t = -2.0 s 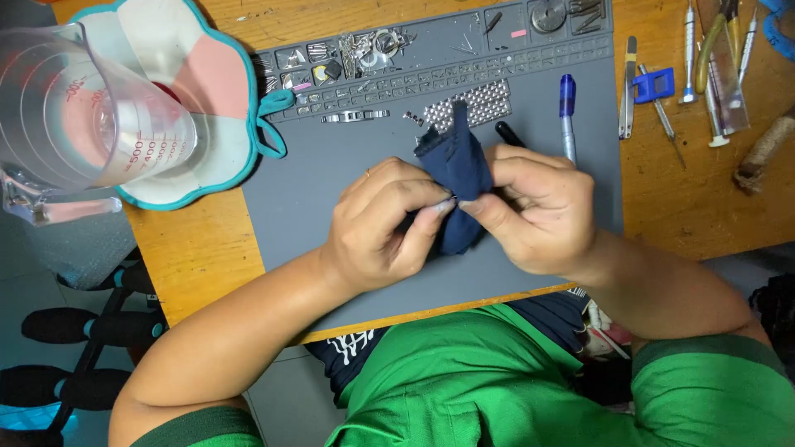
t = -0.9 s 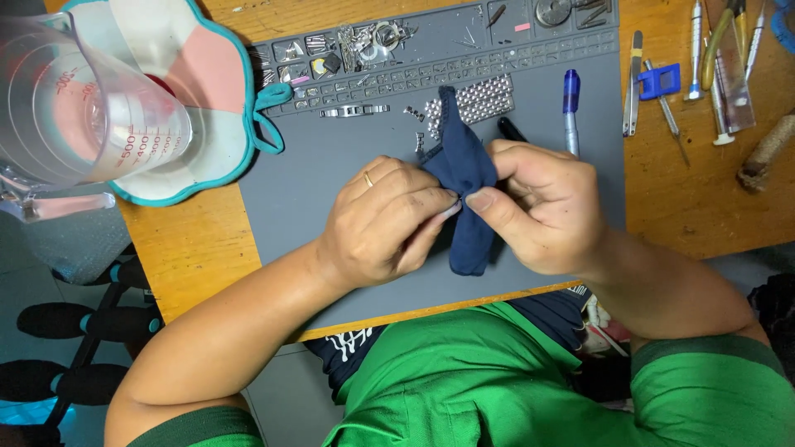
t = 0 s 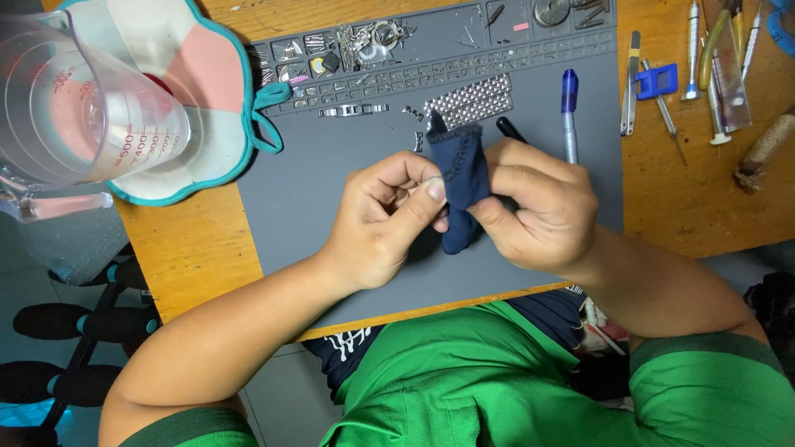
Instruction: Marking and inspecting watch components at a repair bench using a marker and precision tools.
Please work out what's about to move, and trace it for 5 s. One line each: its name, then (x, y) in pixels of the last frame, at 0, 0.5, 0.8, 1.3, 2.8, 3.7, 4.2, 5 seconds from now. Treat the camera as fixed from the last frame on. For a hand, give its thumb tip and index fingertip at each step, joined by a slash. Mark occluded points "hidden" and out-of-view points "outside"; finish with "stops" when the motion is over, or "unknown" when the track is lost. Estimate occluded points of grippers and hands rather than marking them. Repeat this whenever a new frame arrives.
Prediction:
navy blue cloth: (460, 178) (465, 181) (475, 166) (463, 177) (674, 163) (699, 185) stops
thin metal watch stem with crown: (447, 199) (453, 198) (455, 193) (462, 196) (443, 157) (466, 188) (479, 211) (485, 223)
left hand: (442, 188)/(440, 201) (442, 190)/(441, 203) (441, 192)/(445, 207) (450, 200)/(444, 207) (432, 166)/(434, 174) (460, 199)/(465, 180) (472, 224)/(480, 195) (478, 228)/(479, 219)
right hand: (463, 194)/(466, 187) (466, 192)/(470, 190) (480, 188)/(475, 172) (480, 188)/(457, 180) (701, 188)/(732, 152) (497, 174)/(493, 169) (490, 209)/(504, 181) (489, 228)/(509, 208)

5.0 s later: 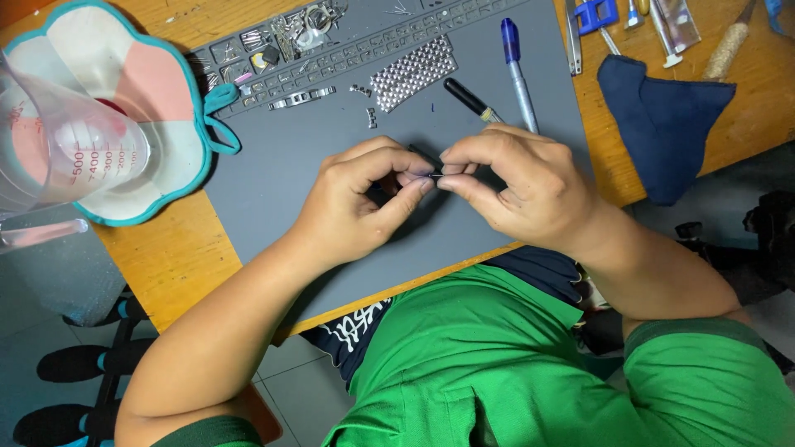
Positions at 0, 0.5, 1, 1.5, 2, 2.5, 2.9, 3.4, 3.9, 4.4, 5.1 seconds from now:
thin metal watch stem with crown: (434, 175) (401, 131) (379, 111) (377, 113) (382, 104) (392, 116) (393, 116) (391, 114) stops
blue and silver marker: (523, 97) (523, 97) (527, 90) (572, 91) (472, 58) (456, 64) (457, 79) (453, 81) (448, 85) (450, 79) (458, 84)
left hand: (429, 183)/(428, 173) (392, 137)/(393, 134) (367, 120)/(364, 116) (367, 119)/(364, 115) (369, 112)/(368, 102) (380, 123)/(384, 115) (382, 122)/(383, 113) stops
right hand: (438, 180)/(450, 155) (564, 50)/(571, 28) (528, 109)/(541, 67) (571, 108)/(555, 54) (448, 103)/(444, 87) (443, 118)/(432, 104) (430, 125)/(427, 113) (429, 126)/(426, 111) (427, 129)/(422, 109) (435, 123)/(432, 105) (437, 117)/(440, 106)

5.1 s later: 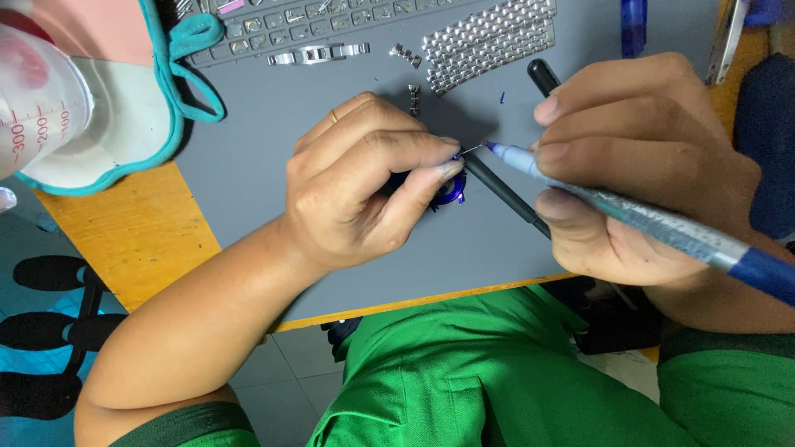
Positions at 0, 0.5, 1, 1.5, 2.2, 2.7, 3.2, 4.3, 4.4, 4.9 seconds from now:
blue and silver marker: (652, 221) (637, 232) (637, 240) (627, 258) (630, 261) (631, 259) (634, 257) (630, 269) (626, 271) (628, 259)
right hand: (545, 187)/(551, 163) (551, 217)/(549, 172) (547, 212)/(547, 172) (537, 223)/(540, 187) (545, 223)/(545, 196) (544, 219)/(546, 190) (548, 217)/(554, 183) (535, 224)/(549, 201) (531, 229)/(542, 200) (535, 217)/(545, 184)

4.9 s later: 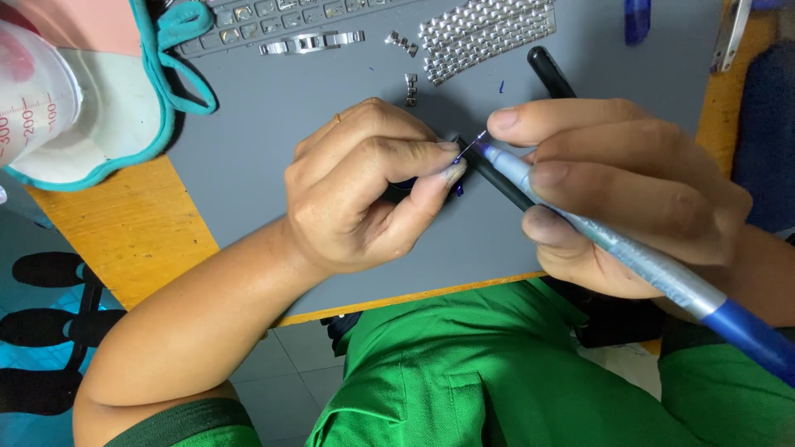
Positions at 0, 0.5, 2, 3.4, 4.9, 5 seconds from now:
thin metal watch stem with crown: (470, 147) (468, 145) (468, 149) (455, 147) (448, 143) (448, 142)
blue and silver marker: (636, 255) (641, 253) (649, 256) (615, 259) (593, 253) (598, 248)
left hand: (454, 162)/(450, 154) (452, 165)/(447, 156) (452, 161)/(446, 158) (448, 156)/(438, 152) (434, 152)/(425, 142) (431, 152)/(427, 143)
right hand: (539, 211)/(549, 177) (544, 203)/(555, 173) (547, 203)/(560, 172) (518, 213)/(533, 180) (518, 221)/(521, 180) (520, 212)/(524, 169)

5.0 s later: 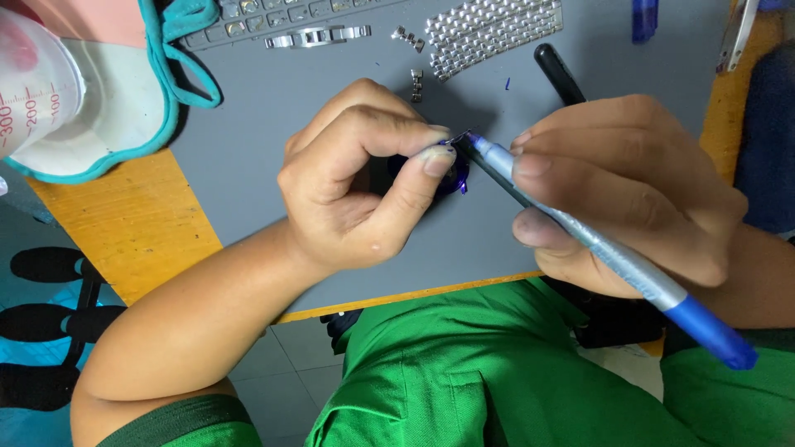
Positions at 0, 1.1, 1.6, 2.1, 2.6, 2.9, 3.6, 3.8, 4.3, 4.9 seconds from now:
blue and silver marker: (606, 246) (595, 251) (597, 252) (596, 253) (598, 254) (596, 254) (606, 245) (600, 252) (614, 244) (630, 241)
right hand: (528, 209)/(533, 167) (523, 214)/(523, 170) (520, 213)/(524, 170) (523, 214)/(520, 175) (523, 213)/(525, 175) (526, 213)/(521, 179) (531, 209)/(527, 164) (527, 214)/(523, 173) (537, 208)/(529, 158) (550, 199)/(549, 153)

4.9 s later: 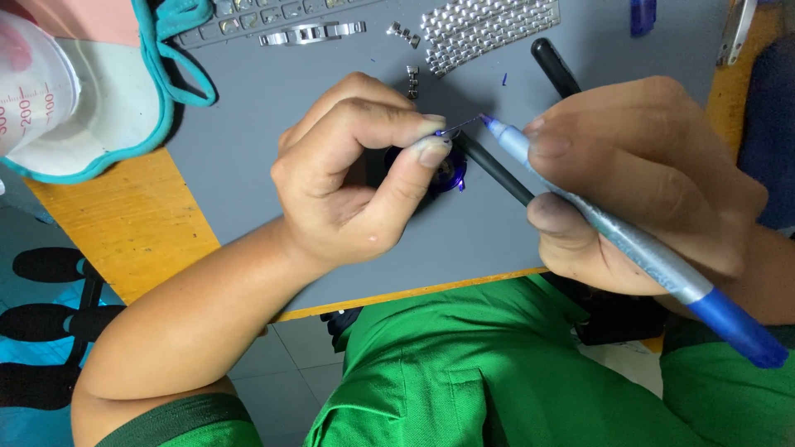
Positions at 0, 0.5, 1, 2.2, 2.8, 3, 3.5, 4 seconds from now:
blue and silver marker: (627, 238) (620, 239) (645, 200) (580, 157) (579, 240) stops
left hand: (436, 137)/(428, 128) (431, 135)/(425, 130) (427, 135)/(422, 141) (438, 146)/(440, 142) (421, 141)/(427, 127) (422, 139)/(427, 130) (427, 140)/(431, 131) (429, 139)/(434, 132)
right hand: (547, 196)/(546, 149) (544, 201)/(541, 154) (582, 153)/(577, 126) (506, 167)/(536, 146) (519, 217)/(513, 182) (521, 211)/(513, 180) (514, 213)/(509, 169) (520, 206)/(513, 168)

